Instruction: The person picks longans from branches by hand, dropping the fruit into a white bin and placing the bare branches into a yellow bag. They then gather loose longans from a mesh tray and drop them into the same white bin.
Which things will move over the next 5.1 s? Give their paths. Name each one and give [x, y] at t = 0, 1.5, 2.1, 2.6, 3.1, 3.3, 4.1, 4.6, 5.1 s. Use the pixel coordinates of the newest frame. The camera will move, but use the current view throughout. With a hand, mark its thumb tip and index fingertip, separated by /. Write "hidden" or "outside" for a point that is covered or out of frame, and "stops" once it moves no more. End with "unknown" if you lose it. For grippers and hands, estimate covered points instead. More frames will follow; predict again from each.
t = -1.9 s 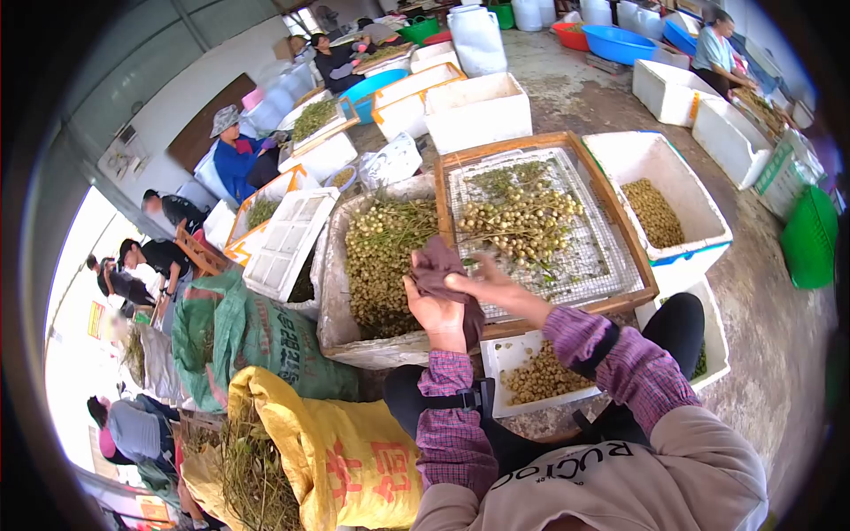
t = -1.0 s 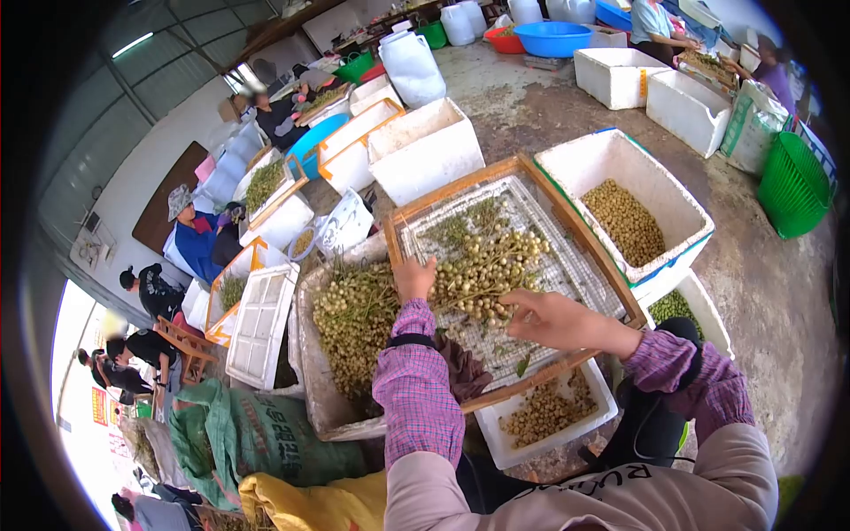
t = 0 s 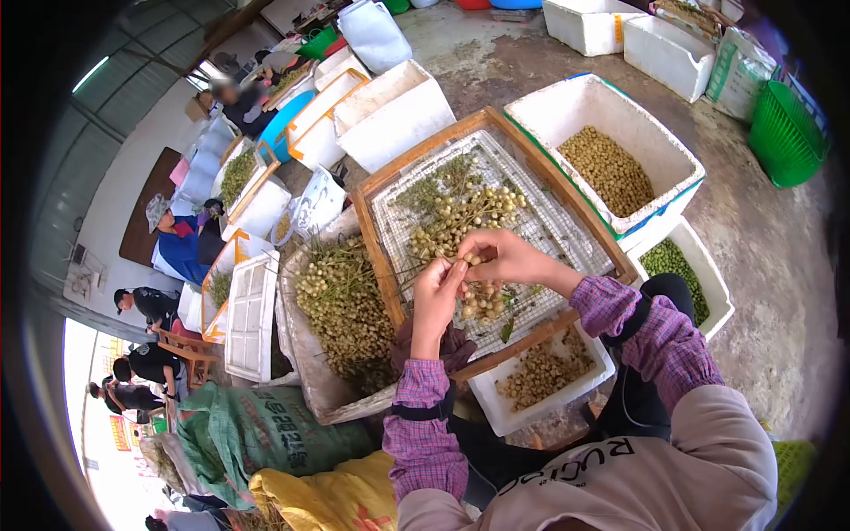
longan branch: [475, 292] [457, 280] [470, 277] [479, 284] [489, 283] [494, 283] [487, 283] [468, 293] hidden
left hand: [462, 263]/[466, 270] [426, 261]/[432, 262] [444, 261]/[450, 259] [477, 272]/[478, 276] [487, 276]/[484, 282] [489, 277]/[486, 281] [473, 265]/[475, 271] [454, 263]/[459, 269] [471, 261]/[467, 243]
right hand: [473, 277]/[468, 267] [486, 239]/[482, 243] [471, 249]/[472, 266] [466, 255]/[472, 271] [477, 255]/[483, 261] [478, 251]/[481, 262] [481, 244]/[481, 255] [483, 245]/[480, 251] [494, 234]/[475, 252]

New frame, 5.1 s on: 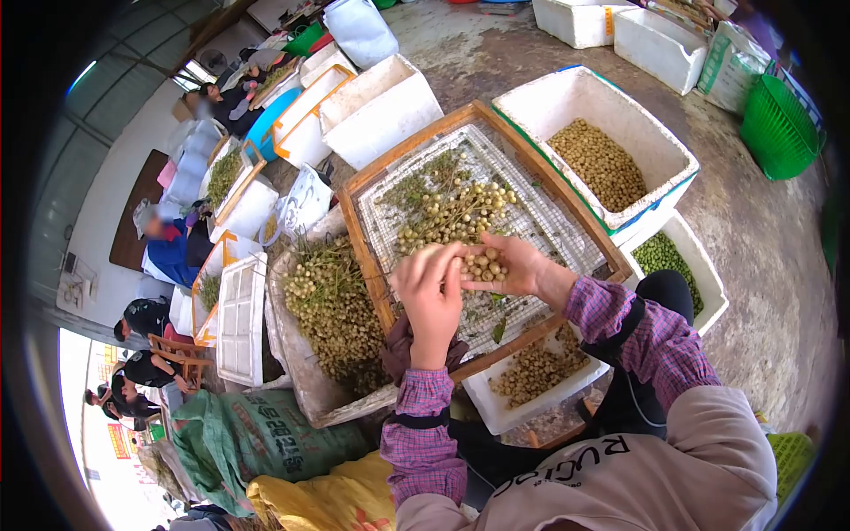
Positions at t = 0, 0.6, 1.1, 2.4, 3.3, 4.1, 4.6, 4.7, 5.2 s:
handful of loose longans: [483, 265] [488, 280] [490, 254] [493, 258] [495, 272] [502, 249] [505, 264] [504, 263] [502, 248]
left hand: [460, 263]/[456, 245] [471, 265]/[466, 267] [482, 257]/[483, 242] [472, 257]/[473, 253] [471, 247]/[465, 248] [507, 258]/[507, 249] [494, 257]/[485, 258] [490, 252]/[481, 255] [452, 220]/[453, 227]
right hand: [483, 233]/[464, 252] [469, 254]/[468, 273] [494, 221]/[468, 238] [495, 225]/[466, 238] [475, 240]/[467, 263] [492, 214]/[471, 229] [482, 230]/[481, 246] [484, 229]/[484, 240] [491, 224]/[488, 233]

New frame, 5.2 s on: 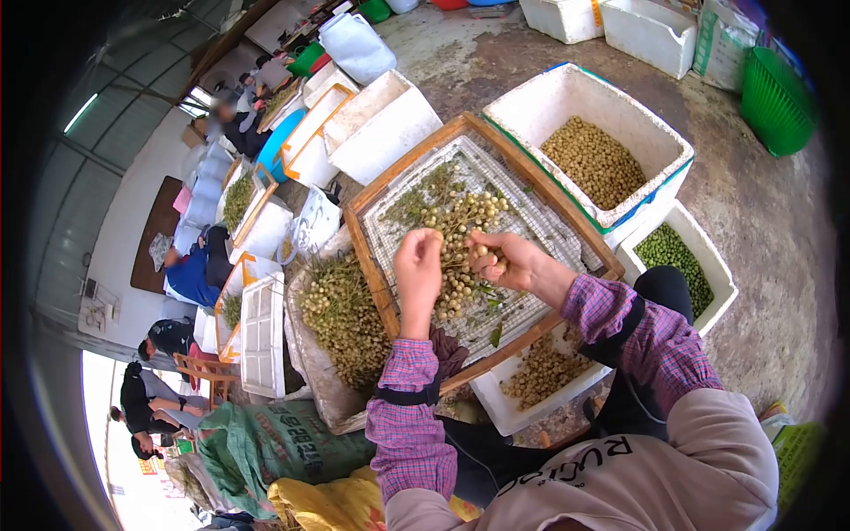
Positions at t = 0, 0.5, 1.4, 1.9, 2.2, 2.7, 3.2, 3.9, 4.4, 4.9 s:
long-stemmed longan branch: hidden [445, 289] [438, 274] [445, 289] [432, 281] [430, 279] [421, 289] hidden hidden hidden
handful of loose longans: hidden hidden hidden hidden hidden hidden [490, 277] [476, 270] [480, 291] [489, 296]
left hand: [435, 235]/[438, 241] [447, 295]/[440, 286] [433, 273]/[442, 265] [449, 282]/[456, 276] [417, 275]/[427, 267] [424, 274]/[432, 268] [427, 282]/[437, 279] [422, 277]/[387, 269] [453, 282]/[453, 270] [457, 294]/[462, 291]
right hand: [474, 235]/[472, 244] [558, 136]/[556, 151] [447, 246]/[451, 254] [463, 227]/[471, 249] [459, 252]/[450, 271] [447, 261]/[444, 261] [467, 268]/[467, 266] [479, 238]/[457, 258] [466, 281]/[459, 285] [465, 295]/[465, 301]

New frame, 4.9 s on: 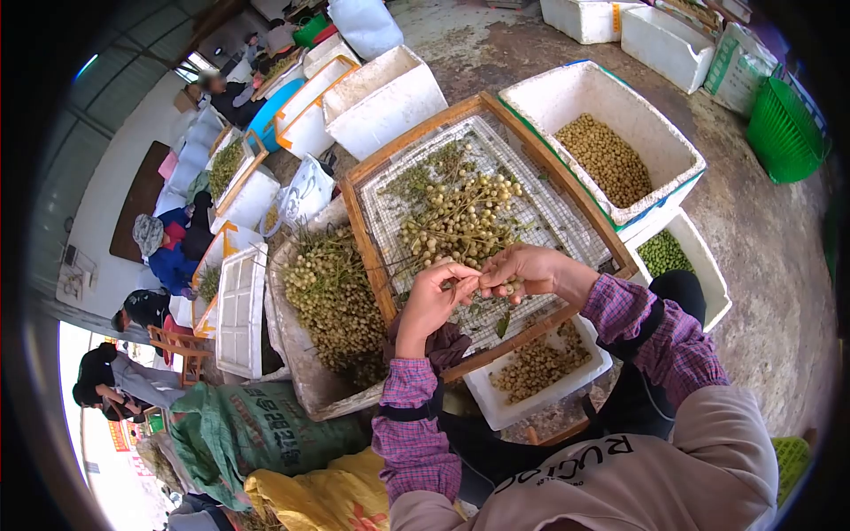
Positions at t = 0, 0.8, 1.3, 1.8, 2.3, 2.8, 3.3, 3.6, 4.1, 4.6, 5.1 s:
handful of loose longans: [509, 283] [491, 263] [492, 272] [496, 273] [497, 272] [500, 271] [494, 282] [498, 275] [503, 248] [500, 255] [498, 268]
left hand: [474, 278]/[479, 275] [478, 265]/[475, 260] [470, 266]/[464, 266] [486, 268]/[485, 258] [478, 257]/[476, 253] [490, 275]/[490, 266] [469, 267]/[474, 256] [462, 267]/[466, 258] [477, 256]/[476, 245] [480, 263]/[481, 254] [486, 279]/[485, 276]
right hand: [483, 279]/[481, 286] [496, 226]/[465, 242] [486, 245]/[466, 256] [491, 241]/[476, 257] [485, 244]/[473, 261] [490, 239]/[476, 259] [478, 257]/[478, 277] [486, 261]/[471, 265] [510, 222]/[483, 223] [505, 233]/[477, 231] [495, 245]/[472, 254]

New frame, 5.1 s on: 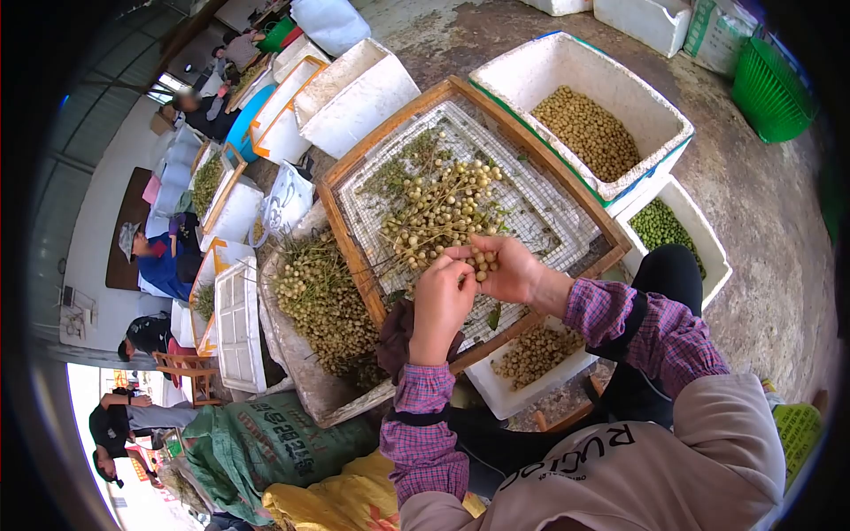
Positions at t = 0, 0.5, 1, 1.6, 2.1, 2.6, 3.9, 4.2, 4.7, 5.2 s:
handful of loose longans: [481, 262] [482, 245] [484, 255] [484, 237] [485, 245] [489, 250] hidden hidden hidden hidden
small longan sprig: hidden hidden hidden hidden hidden hidden [445, 272] [447, 270] [436, 266] [399, 275]
left hand: [469, 275]/[468, 271] [481, 267]/[484, 256] [482, 265]/[479, 260] [438, 277]/[437, 278] [490, 273]/[485, 260] [444, 258]/[443, 258] [445, 271]/[443, 267] [443, 271]/[441, 261] [427, 267]/[421, 255] [410, 277]/[405, 259]
right hand: [475, 237]/[453, 250] [488, 224]/[455, 228] [479, 239]/[459, 245] [492, 211]/[462, 211] [488, 221]/[457, 217] [482, 225]/[472, 233] [461, 274]/[457, 269] [461, 265]/[457, 261] [463, 254]/[452, 253] [477, 207]/[450, 223]

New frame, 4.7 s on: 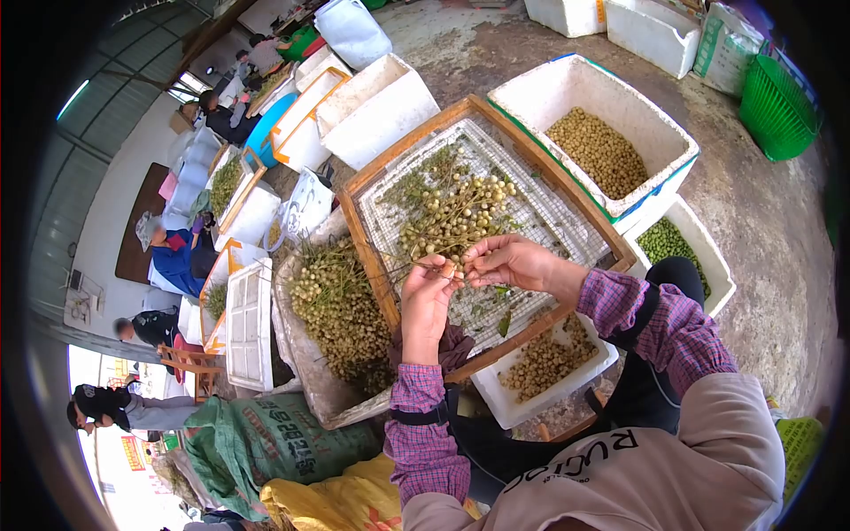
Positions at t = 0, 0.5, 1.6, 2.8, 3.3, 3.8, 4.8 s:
small longan sprig: [453, 269] [417, 277] hidden hidden hidden hidden hidden
handful of loose longans: hidden [488, 243] [485, 282] [529, 201] hidden hidden hidden
thin longan twig: hidden hidden hidden hidden [433, 271] [440, 258] [407, 255]
left hand: [444, 270]/[440, 259] [428, 279]/[424, 262] [468, 268]/[470, 273] [435, 343]/[424, 341] [431, 263]/[437, 265] [429, 247]/[441, 250] [418, 257]/[433, 273]
right hand: [479, 260]/[468, 259] [493, 216]/[467, 230] [474, 257]/[466, 273] [524, 180]/[518, 185] [475, 233]/[474, 227] [454, 263]/[456, 261] [460, 229]/[455, 229]

